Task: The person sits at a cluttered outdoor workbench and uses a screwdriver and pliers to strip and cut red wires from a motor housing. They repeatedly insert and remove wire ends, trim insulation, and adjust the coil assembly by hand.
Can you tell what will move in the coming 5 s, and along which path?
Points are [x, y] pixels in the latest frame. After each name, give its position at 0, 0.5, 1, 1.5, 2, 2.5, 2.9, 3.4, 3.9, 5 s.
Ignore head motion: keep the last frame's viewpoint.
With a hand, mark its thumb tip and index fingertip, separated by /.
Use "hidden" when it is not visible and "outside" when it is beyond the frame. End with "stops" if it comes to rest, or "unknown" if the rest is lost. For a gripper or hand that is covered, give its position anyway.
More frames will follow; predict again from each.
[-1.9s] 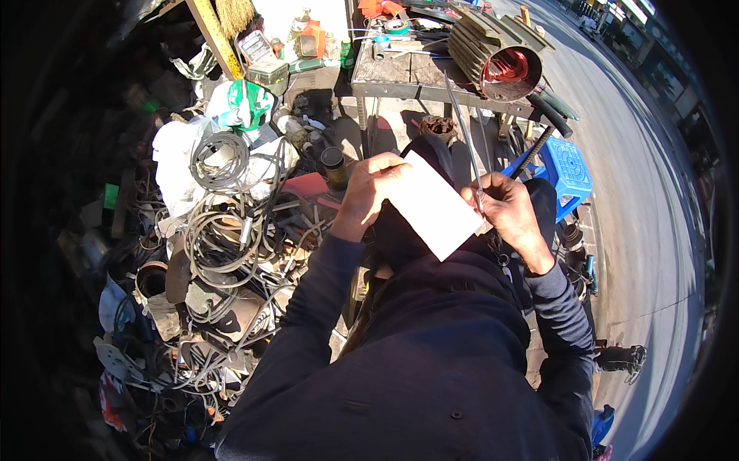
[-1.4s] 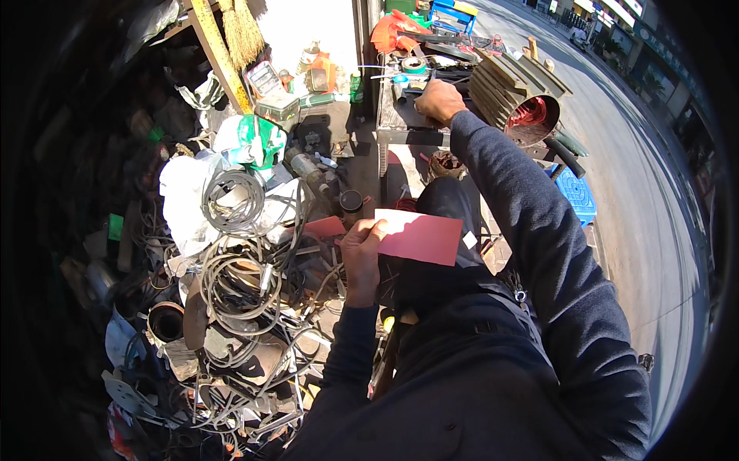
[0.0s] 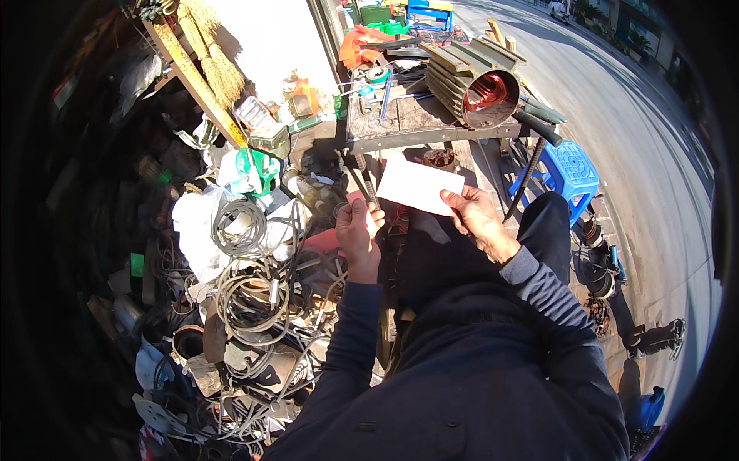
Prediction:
large pink paper sheet: [420, 187] [414, 104] stops
small pink paper strip: [357, 202] [366, 221] [454, 205] [471, 236] [473, 246] [488, 225] [516, 203] [507, 206] stops
small pink paper strip: hidden hidden hidden hidden hidden [559, 117] [521, 206] [503, 204] stops
left hand: [354, 199]/[360, 201] [357, 214]/[367, 218] [447, 202]/[456, 212] [468, 234]/[471, 239] [471, 246]/[472, 250] [482, 224]/[485, 227] [514, 207]/[516, 211] [504, 207]/[505, 209] [501, 209]/[501, 210] [499, 198]/[508, 203]
right hand: [442, 192]/[439, 196] [394, 130]/[390, 137] [459, 202]/[458, 205] [539, 82]/[539, 83] [492, 90]/[491, 86] [563, 115]/[560, 123] [527, 205]/[526, 206] [515, 210]/[513, 220] [508, 221]/[506, 230] [502, 229]/[502, 236]

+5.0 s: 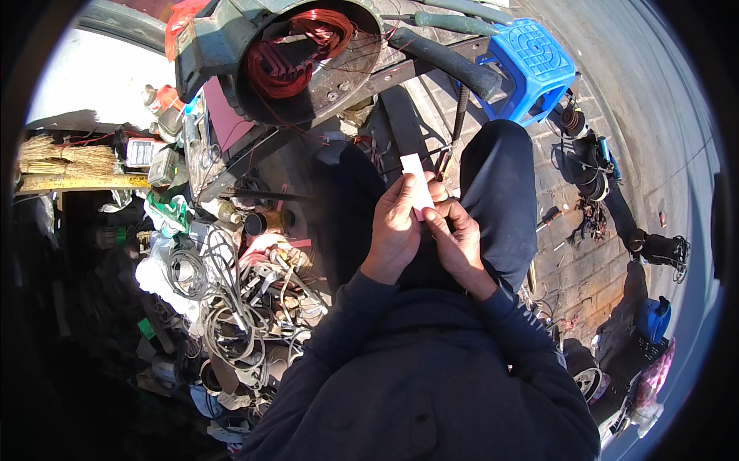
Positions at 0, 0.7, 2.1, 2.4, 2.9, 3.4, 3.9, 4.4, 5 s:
long metal scissors: [208, 134] [208, 134] [208, 134] [208, 134] [208, 134] [208, 134] [195, 120] [229, 218] [419, 248]
small pink paper strip: [418, 194] hidden [409, 231] [423, 209] [416, 218] [410, 225] hidden hidden [340, 227]
small pink paper strip: [417, 186] hidden [417, 222] [430, 204] hidden hidden hidden hidden [344, 221]
left hand: [409, 179]/[427, 176] [416, 192]/[425, 186] [423, 210]/[427, 227] [427, 210]/[422, 223] [407, 220]/[410, 232] [407, 228]/[416, 234] [406, 227]/[411, 234] [337, 229]/[350, 233] [341, 215]/[351, 226]
right hand: [426, 213]/[429, 220] [428, 187]/[425, 200] [431, 213]/[428, 218] [429, 212]/[426, 213] [310, 239]/[298, 222] [236, 179]/[223, 172] [204, 154]/[205, 150] [282, 265]/[283, 258] [464, 305]/[455, 288]

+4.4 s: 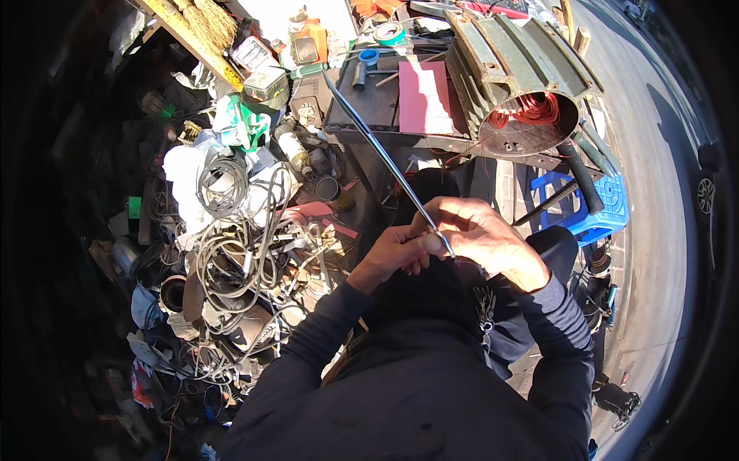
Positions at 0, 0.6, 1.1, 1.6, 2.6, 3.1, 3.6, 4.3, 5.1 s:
long metal scissors: [395, 173] [476, 289] [474, 285] [472, 284] [474, 284] [408, 186] [388, 69] [378, 73] [378, 73]
small pink paper strip: hidden [435, 239] [442, 240] [440, 241] [440, 249] [406, 244] [375, 240] [384, 217] [358, 214]
small pink paper strip: hidden [440, 236] [446, 237] [444, 238] [440, 249] [406, 244] [375, 240] [398, 226] [392, 94]
left hand: [428, 239]/[431, 248] [443, 231]/[442, 243] [447, 233]/[445, 246] [446, 236]/[443, 249] [449, 242]/[446, 255] [412, 223]/[421, 229] [373, 223]/[382, 224] [387, 209]/[394, 205] [347, 198]/[362, 191]
right hand: [430, 240]/[418, 235] [492, 348]/[482, 334] [484, 344]/[480, 329] [480, 341]/[482, 331] [484, 340]/[486, 331] [410, 251]/[412, 243] [364, 91]/[387, 90] [400, 226]/[409, 224] [396, 85]/[407, 84]

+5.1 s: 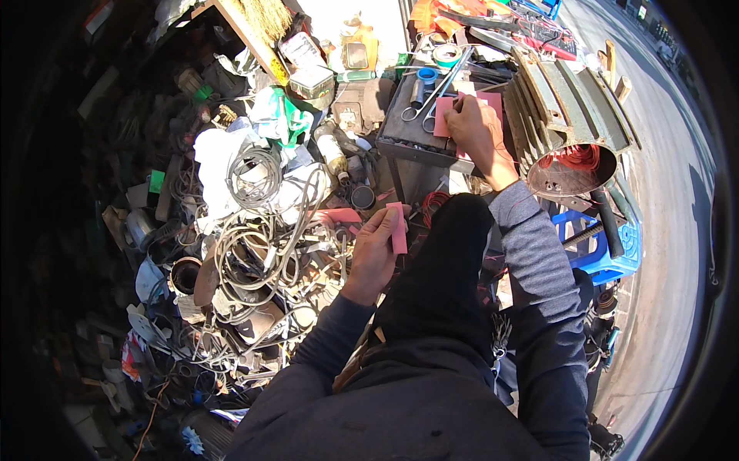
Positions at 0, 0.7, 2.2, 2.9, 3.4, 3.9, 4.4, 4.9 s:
small pink paper strip: [397, 228] [419, 223] [470, 249] [472, 269] [454, 260] [357, 158] [399, 114] [394, 98]
left hand: [389, 211]/[404, 207] [408, 204]/[424, 200] [466, 232]/[478, 231] [466, 275]/[469, 279] [453, 265]/[453, 271] [355, 163]/[360, 163] [394, 122]/[388, 122] [391, 102]/[391, 109]

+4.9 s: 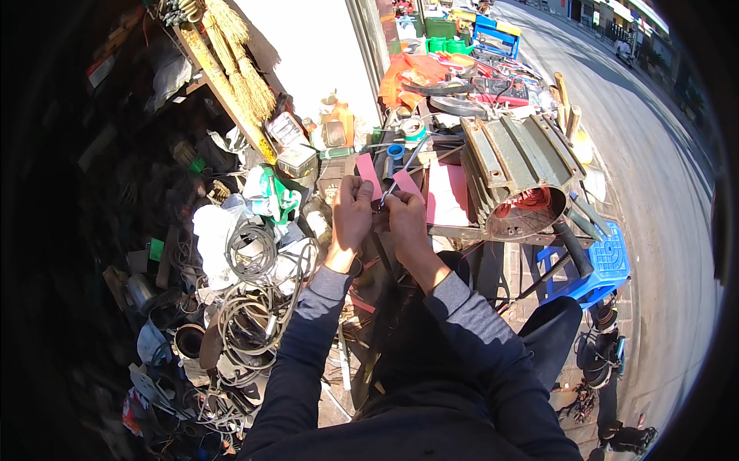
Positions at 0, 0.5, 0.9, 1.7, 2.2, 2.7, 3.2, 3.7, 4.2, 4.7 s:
long metal scissors: [401, 173] [408, 184] [454, 328] [469, 375] [471, 371] [471, 364] [469, 365] [470, 368] [471, 363] [470, 362]
small pink paper strip: [368, 176] [355, 187] [402, 246] [450, 306] [458, 310] [460, 311] [461, 310] [461, 311] [461, 313] [455, 317]
left hand: [366, 181]/[367, 187] [354, 193]/[358, 196] [400, 255]/[403, 255] [441, 318]/[450, 313] [451, 321]/[456, 317] [453, 323]/[459, 320] [453, 321]/[459, 319] [454, 321]/[459, 317] [453, 324]/[459, 321] [448, 312]/[454, 313]
right hand: [388, 196]/[386, 196] [402, 228]/[398, 229] [466, 389]/[466, 370] [460, 429]/[464, 409] [459, 427]/[463, 405] [455, 423]/[460, 404] [454, 422]/[459, 402] [452, 425]/[460, 402] [455, 417]/[462, 402] [457, 415]/[462, 402]

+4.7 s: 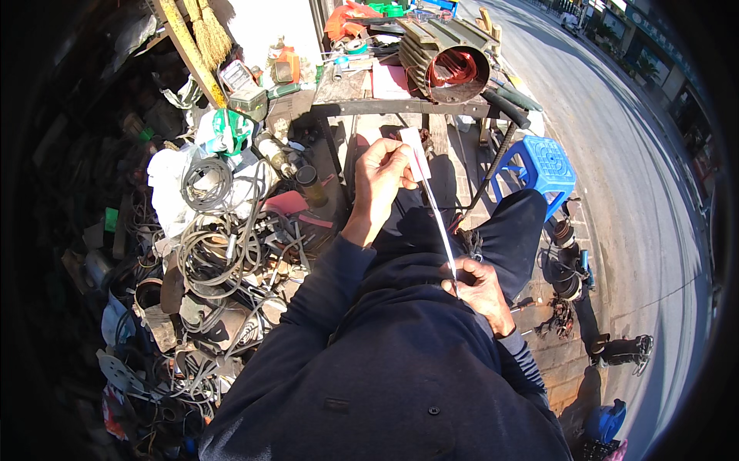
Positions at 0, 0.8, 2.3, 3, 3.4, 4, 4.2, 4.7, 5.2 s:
long metal scissors: [440, 224] [440, 222] [446, 226] [482, 206] [502, 179] [505, 169] [498, 169] [445, 215] [439, 220]
small pink paper strip: [415, 154] [421, 167] [434, 188] [417, 165] [448, 200] [451, 188] [443, 186] [416, 156] [417, 160]
left hand: [406, 148]/[413, 152] [408, 152]/[414, 157] [423, 166]/[428, 172] [404, 146]/[410, 147] [443, 181]/[446, 186] [443, 198]/[447, 197] [441, 191]/[444, 191] [410, 162]/[417, 162] [412, 164]/[416, 169]
right hand: [443, 288]/[444, 271] [442, 286]/[445, 272] [445, 283]/[448, 271] [466, 254]/[468, 246] [456, 217]/[461, 206] [458, 209]/[462, 199] [455, 218]/[459, 209] [447, 281]/[456, 269] [445, 283]/[459, 263]

